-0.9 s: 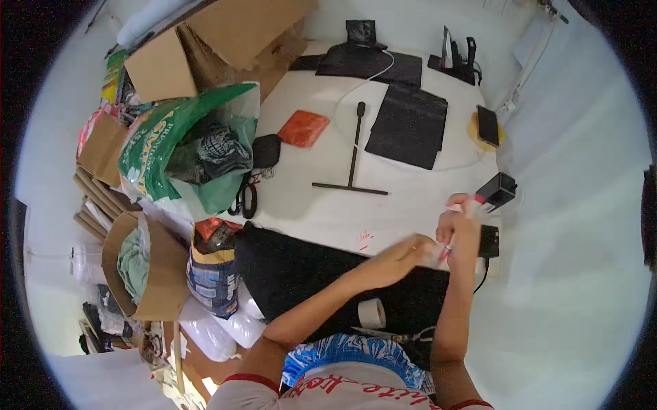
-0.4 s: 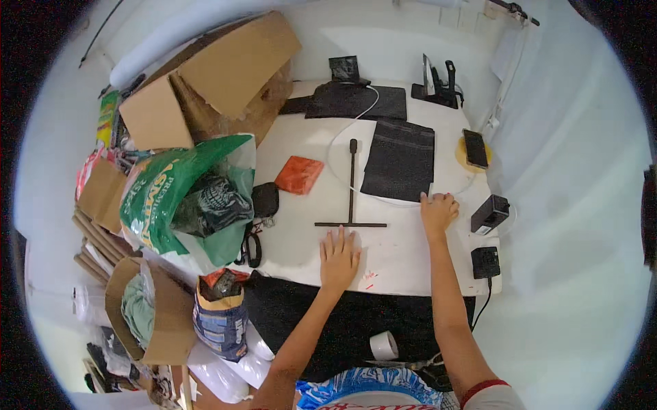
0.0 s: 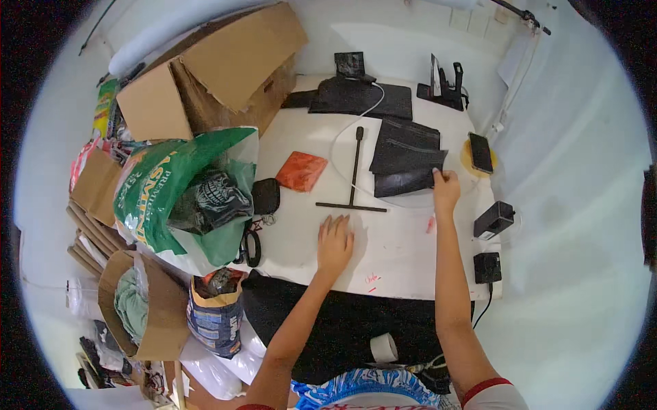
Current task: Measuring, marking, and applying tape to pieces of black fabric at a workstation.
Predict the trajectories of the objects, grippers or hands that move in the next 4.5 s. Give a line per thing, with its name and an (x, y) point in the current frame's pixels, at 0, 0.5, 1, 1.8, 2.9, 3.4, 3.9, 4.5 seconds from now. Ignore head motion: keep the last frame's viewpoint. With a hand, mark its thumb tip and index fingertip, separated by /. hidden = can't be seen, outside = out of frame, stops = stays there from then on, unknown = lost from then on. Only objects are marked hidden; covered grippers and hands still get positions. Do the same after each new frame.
black plastic mailer bag: (408, 169) (380, 281) (361, 296) (364, 293) (394, 278) (413, 271) (415, 272) (406, 272)
left hand: (350, 234)/(346, 217) (362, 281)/(364, 268) (392, 280)/(384, 258) (397, 269)/(396, 261) (244, 308)/(227, 294) (369, 258)/(358, 240) (378, 243)/(380, 233) (369, 241)/(371, 234)
right hand: (433, 169)/(437, 176) (415, 311)/(417, 309) (422, 294)/(421, 288) (400, 272)/(397, 272) (427, 256)/(432, 258) (448, 255)/(453, 259) (452, 253)/(450, 247) (442, 255)/(442, 250)

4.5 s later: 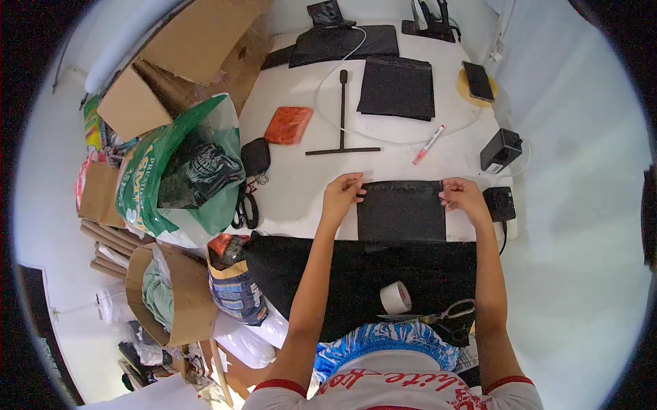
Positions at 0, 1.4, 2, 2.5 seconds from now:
left hand: (359, 183)/(361, 175) (352, 189)/(354, 188) (356, 200)/(359, 196) (357, 208)/(361, 204)
right hand: (443, 192)/(442, 186) (441, 187)/(439, 185) (446, 196)/(443, 192) (450, 209)/(445, 203)

